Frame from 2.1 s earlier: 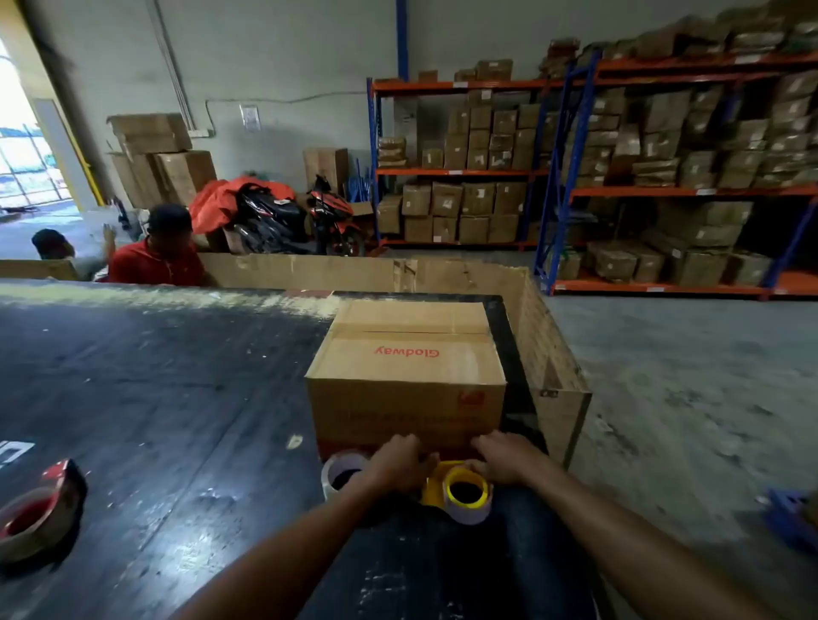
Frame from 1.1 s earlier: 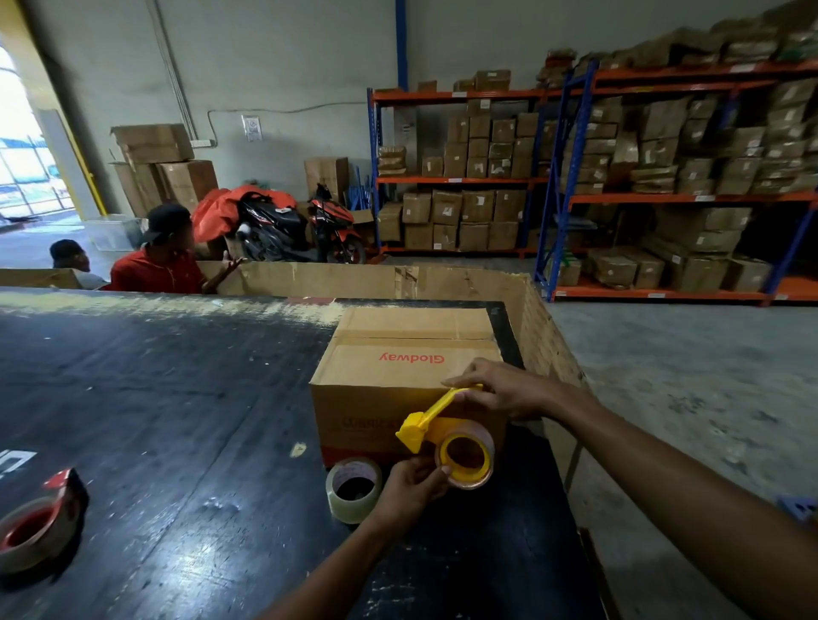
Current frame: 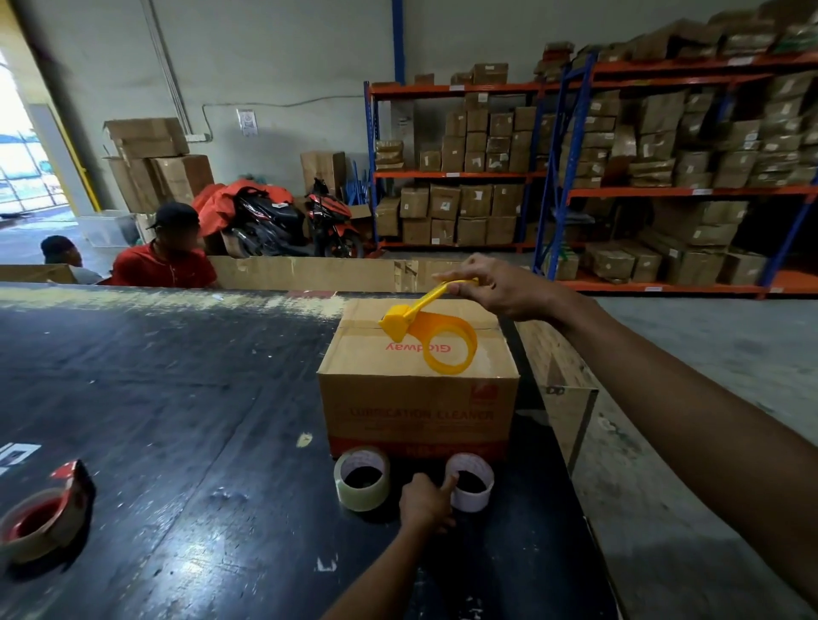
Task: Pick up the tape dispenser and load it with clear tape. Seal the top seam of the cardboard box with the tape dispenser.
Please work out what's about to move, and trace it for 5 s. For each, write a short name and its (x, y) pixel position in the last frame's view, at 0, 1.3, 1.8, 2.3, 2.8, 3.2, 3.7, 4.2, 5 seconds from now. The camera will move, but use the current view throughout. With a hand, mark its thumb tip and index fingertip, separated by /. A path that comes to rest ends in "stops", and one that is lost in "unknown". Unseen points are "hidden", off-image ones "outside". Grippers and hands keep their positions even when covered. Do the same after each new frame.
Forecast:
yellow tape dispenser: (429, 331) (406, 328) (403, 319) (420, 322) (427, 326) (425, 323) (449, 322) (451, 313) (483, 300)
clear tape roll: (362, 478) (418, 370) (419, 343) (440, 343) (447, 345) (443, 342) (467, 339) (473, 332) (496, 321)
left hand: (456, 471)/(441, 498) (447, 405)/(374, 351) (453, 364)/(378, 326) (481, 354)/(399, 319) (397, 350)/(398, 330) (394, 339)/(390, 337) (381, 320)/(377, 323) (390, 313)/(413, 323) (449, 295)/(456, 298)
right hand: (449, 286)/(436, 277) (426, 284)/(415, 275) (440, 274)/(424, 272) (434, 326)/(431, 293) (442, 323)/(412, 288) (437, 321)/(411, 283) (461, 322)/(427, 281) (460, 311)/(420, 265) (486, 302)/(478, 252)

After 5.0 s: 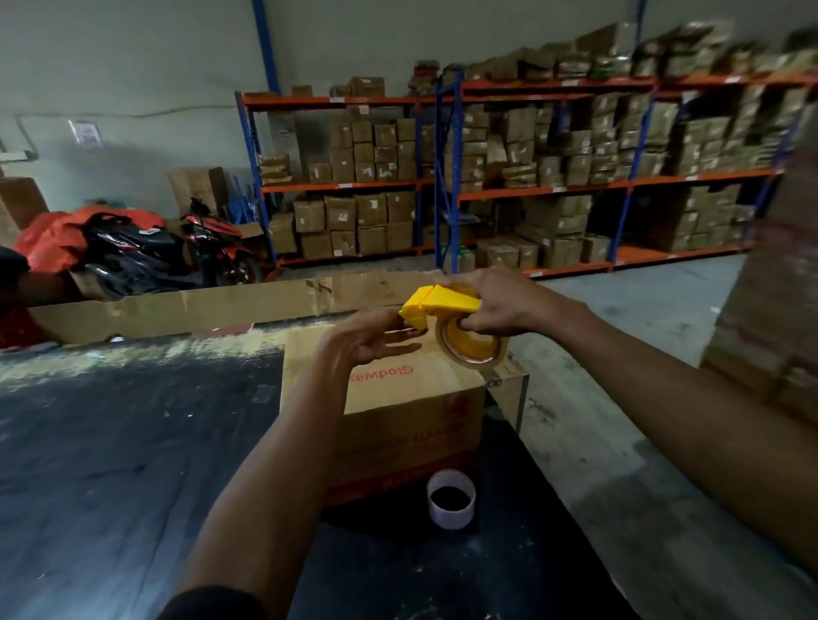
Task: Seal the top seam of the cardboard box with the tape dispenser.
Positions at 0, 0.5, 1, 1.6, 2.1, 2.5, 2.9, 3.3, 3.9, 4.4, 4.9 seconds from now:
yellow tape dispenser: (452, 318) (436, 348) (428, 354) (429, 358) (437, 369) (446, 385) (448, 392) (451, 405) (453, 412) (462, 439) (389, 505)
clear tape roll: (472, 337) (458, 377) (450, 372) (452, 367) (462, 379) (473, 396) (475, 405) (481, 423) (483, 430) (485, 456) (410, 522)
left hand: (413, 317)/(423, 320) (413, 323)/(420, 329) (421, 333)/(424, 339) (419, 343)/(422, 342) (425, 360)/(430, 344) (432, 359)/(432, 340) (437, 369)/(438, 348) (440, 370)/(437, 349) (438, 370)/(437, 349) (439, 371)/(439, 350) (357, 363)/(361, 351)
right hand: (458, 320)/(439, 271) (429, 343)/(444, 320) (426, 346)/(441, 341) (422, 345)/(440, 336) (427, 356)/(445, 346) (438, 370)/(459, 366) (442, 374)/(465, 373) (444, 388)/(463, 378) (448, 390)/(463, 375) (460, 427)/(475, 425) (395, 501)/(389, 478)

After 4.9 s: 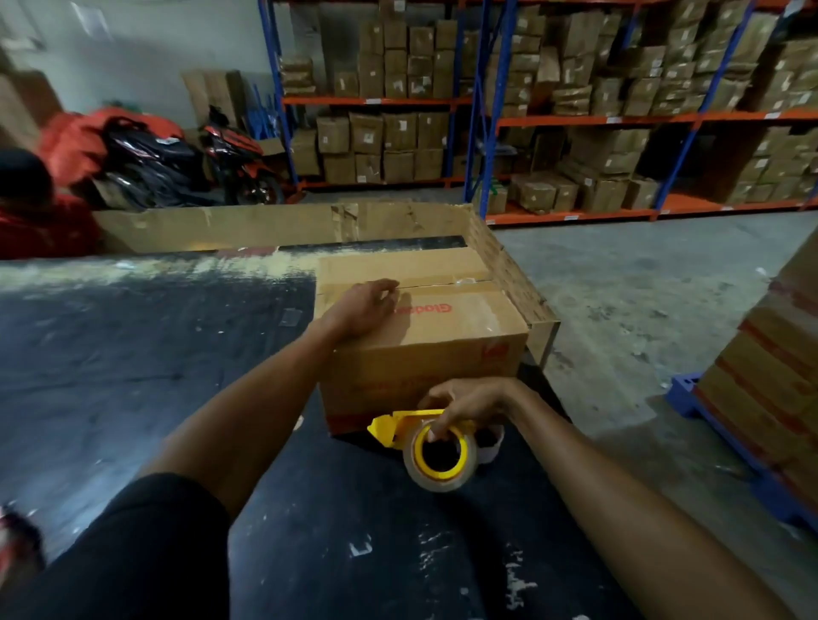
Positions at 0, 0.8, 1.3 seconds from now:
yellow tape dispenser: (422, 438) (371, 448) (372, 450)
clear tape roll: (441, 455) (391, 460) (390, 461)
left hand: (394, 295)/(397, 282) (369, 308)/(368, 294) (357, 304)/(357, 301)
right hand: (427, 435)/(420, 412) (385, 443)/(379, 425) (409, 437)/(400, 407)

